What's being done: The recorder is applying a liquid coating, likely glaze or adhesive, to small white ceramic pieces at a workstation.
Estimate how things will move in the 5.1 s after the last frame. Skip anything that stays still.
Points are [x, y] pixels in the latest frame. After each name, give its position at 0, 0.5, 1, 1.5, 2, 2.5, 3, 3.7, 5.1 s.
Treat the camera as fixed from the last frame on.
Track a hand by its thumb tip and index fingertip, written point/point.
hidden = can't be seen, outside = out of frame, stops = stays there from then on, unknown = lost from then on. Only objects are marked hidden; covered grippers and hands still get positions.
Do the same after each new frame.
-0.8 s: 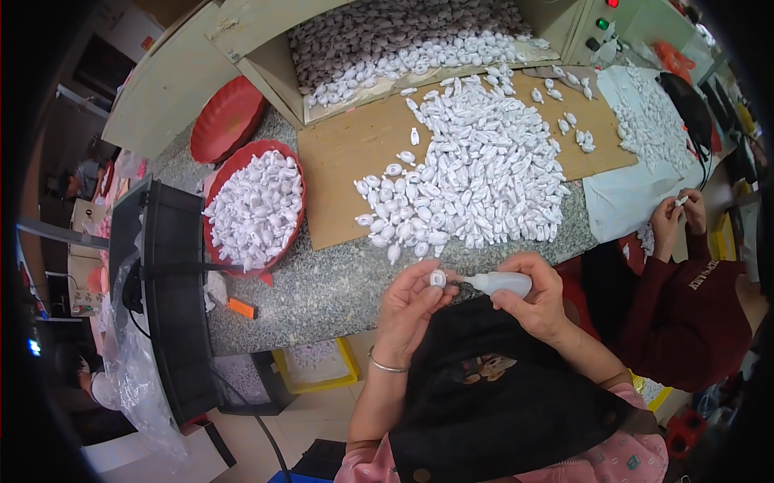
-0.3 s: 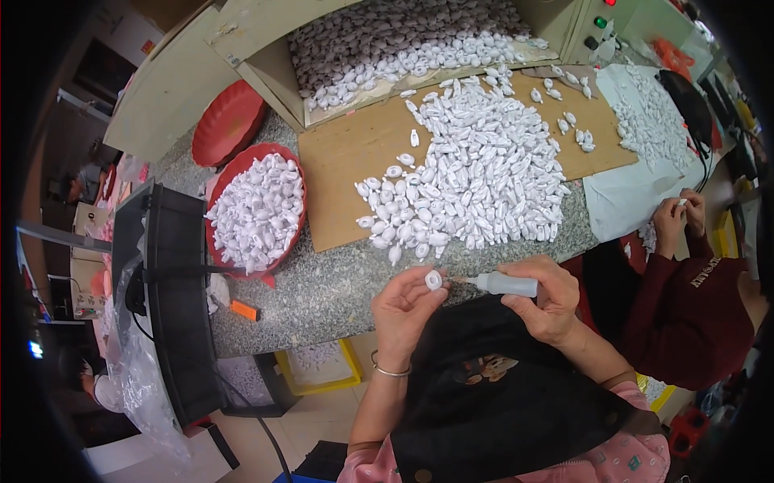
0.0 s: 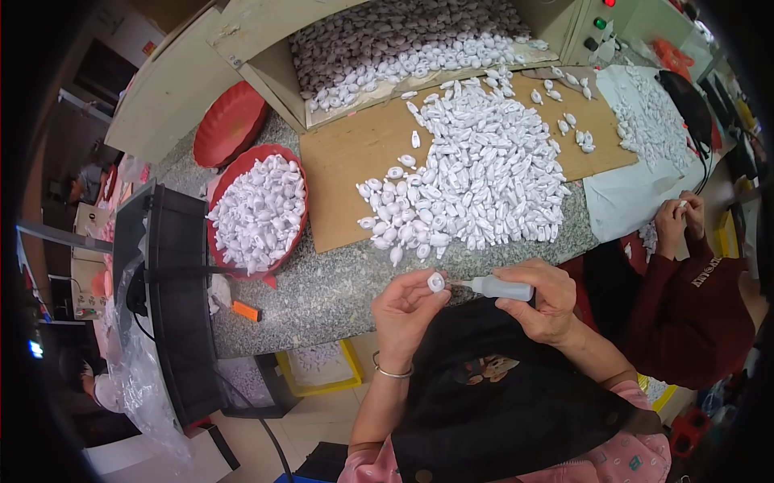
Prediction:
translucent squeeze bottle with nozzle: [502, 287] [497, 288] [496, 289] [526, 273] [484, 258] [495, 275] [508, 290] [495, 300] [496, 272]
rounded white ceramic piece: [435, 281] [438, 282] [436, 280] [409, 280] [404, 285] [412, 284] [439, 283] [455, 295] hidden
slender white ceramic piece: hidden hidden hidden hidden hidden hidden [477, 283] [464, 292] hidden
left hand: [441, 295]/[430, 270] [444, 296]/[434, 271] [440, 293]/[432, 269] [417, 292]/[404, 270] [412, 299]/[397, 277] [418, 296]/[406, 276] [441, 295]/[431, 276] [445, 302]/[446, 286] [406, 266]/[401, 249]
right hand: [498, 300]/[503, 275] [493, 301]/[499, 276] [492, 301]/[497, 278] [521, 289]/[537, 270] [489, 255]/[490, 246] [507, 259]/[502, 257] [481, 290]/[480, 278] [467, 298]/[468, 292] [487, 281]/[476, 257]

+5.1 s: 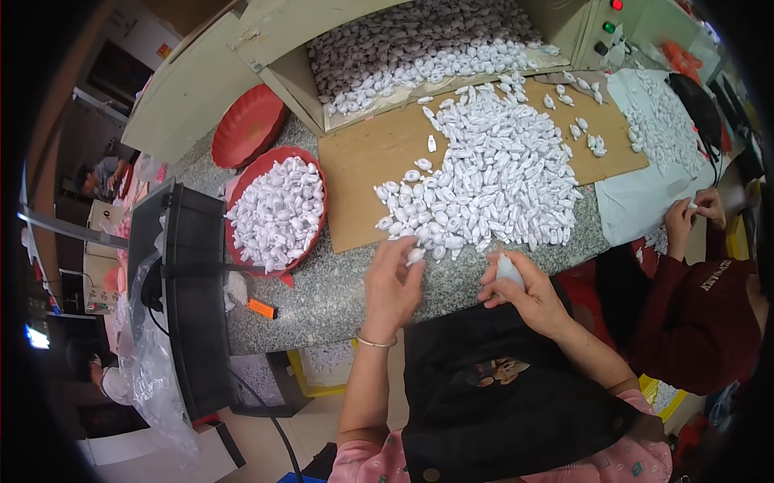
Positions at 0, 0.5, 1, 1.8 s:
translucent squeeze bottle with nozzle: [509, 274] [482, 287] [513, 287] [503, 289]
rounded white ceramic piece: [415, 255] [437, 277] [443, 283] [445, 282]
left hand: [422, 268]/[417, 251] [436, 288]/[429, 261] [447, 296]/[438, 270] [449, 297]/[440, 269]
right hand: [500, 283]/[490, 259] [480, 297]/[465, 264] [507, 300]/[512, 273] [497, 301]/[501, 276]

